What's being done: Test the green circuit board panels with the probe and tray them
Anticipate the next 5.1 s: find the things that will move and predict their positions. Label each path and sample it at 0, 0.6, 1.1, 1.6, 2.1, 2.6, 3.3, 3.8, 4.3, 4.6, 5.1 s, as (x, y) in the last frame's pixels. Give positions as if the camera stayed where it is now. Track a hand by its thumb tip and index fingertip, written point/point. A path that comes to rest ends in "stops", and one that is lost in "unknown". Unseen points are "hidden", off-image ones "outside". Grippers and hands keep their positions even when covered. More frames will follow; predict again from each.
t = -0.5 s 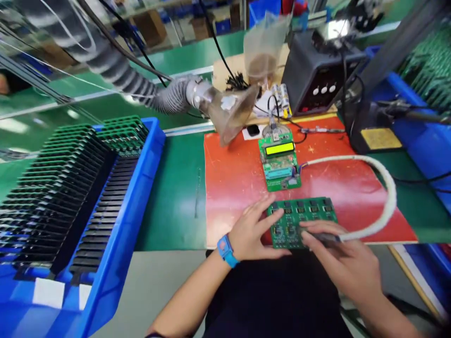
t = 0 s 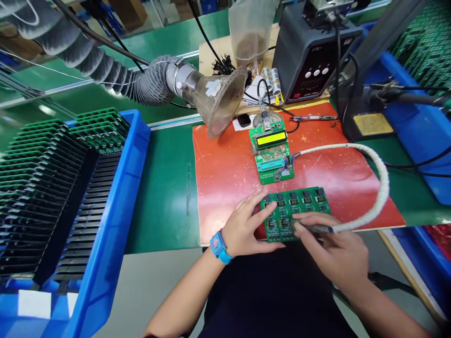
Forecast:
test probe with white wrapped cable: (321, 229) (321, 227) (320, 227) (320, 227) (320, 228) (320, 227) (320, 227) (317, 230) (304, 230) stops
left hand: (284, 250)/(279, 204) (284, 251)/(280, 204) (284, 251)/(279, 204) (286, 253)/(270, 223) (286, 253)/(269, 223) (285, 254)/(269, 217) (286, 254)/(270, 215) stops
right hand: (299, 225)/(301, 224) (300, 226)/(300, 224) (301, 226)/(300, 223) (301, 226)/(300, 224) (300, 225)/(300, 224) (301, 227)/(301, 224) (300, 225)/(299, 223) (295, 229)/(295, 225) (287, 226)/(285, 224) stops

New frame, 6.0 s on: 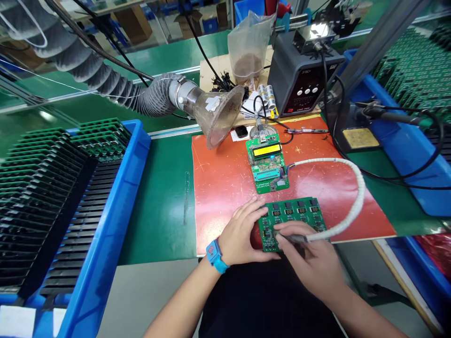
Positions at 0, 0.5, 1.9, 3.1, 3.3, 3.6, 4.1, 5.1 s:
test probe with white wrapped cable: (297, 239) (298, 239) (318, 237) (348, 227) stops
left hand: (279, 262)/(269, 209) (279, 260)/(268, 204) (279, 263)/(263, 203) (270, 252)/(275, 229) (271, 253)/(273, 225) (272, 254)/(273, 223) (272, 253)/(271, 224) (278, 259)/(275, 228)
right hand: (282, 236)/(281, 235) (282, 236)/(281, 234) (301, 236)/(301, 229) (329, 227)/(327, 218) (329, 227)/(328, 221) stops

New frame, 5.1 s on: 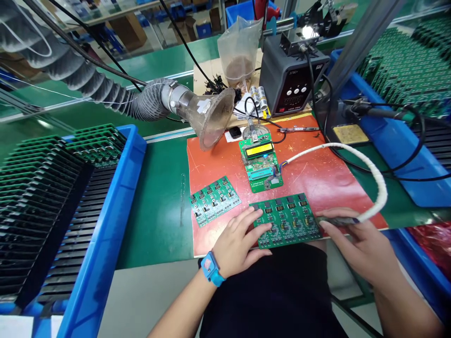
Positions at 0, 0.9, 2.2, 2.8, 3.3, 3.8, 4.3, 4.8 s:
test probe with white wrapped cable: (342, 222) (342, 221) (325, 223) stops
left hand: (273, 256)/(270, 225) (269, 255)/(264, 229) (268, 252)/(263, 227) (271, 250)/(269, 225) (293, 246)/(296, 217) (292, 244)/(289, 217) (285, 245)/(284, 222) (287, 245)/(282, 222)
right hand: (324, 222)/(322, 217) (323, 223)/(322, 217) (309, 225)/(305, 216) stops

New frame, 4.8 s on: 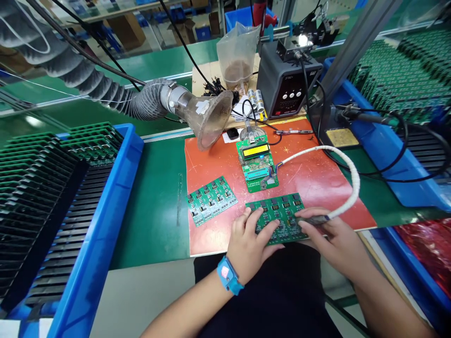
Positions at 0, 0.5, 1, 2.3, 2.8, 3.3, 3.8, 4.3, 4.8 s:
test probe with white wrapped cable: (317, 220) (318, 218) (310, 224) hidden hidden hidden (302, 224) (310, 228) (296, 229)
left hand: (281, 243)/(277, 221) (263, 254)/(257, 216) (264, 253)/(258, 216) unknown
right hand: (302, 222)/(300, 217) (301, 221)/(301, 215) (293, 224)/(291, 219) unknown

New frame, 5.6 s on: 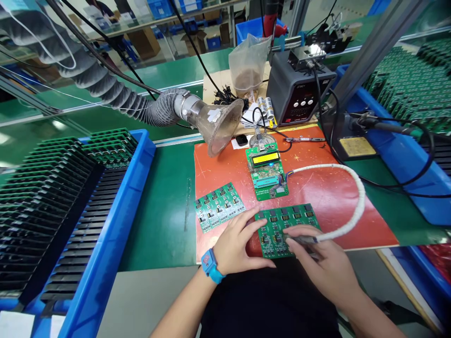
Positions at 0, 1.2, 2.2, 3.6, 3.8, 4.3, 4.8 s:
test probe with white wrapped cable: (307, 240) (305, 239) (305, 240) (291, 243) stops
right hand: (291, 238)/(287, 235) (291, 238)/(287, 234) (291, 238)/(288, 237) (278, 240)/(275, 240) stops

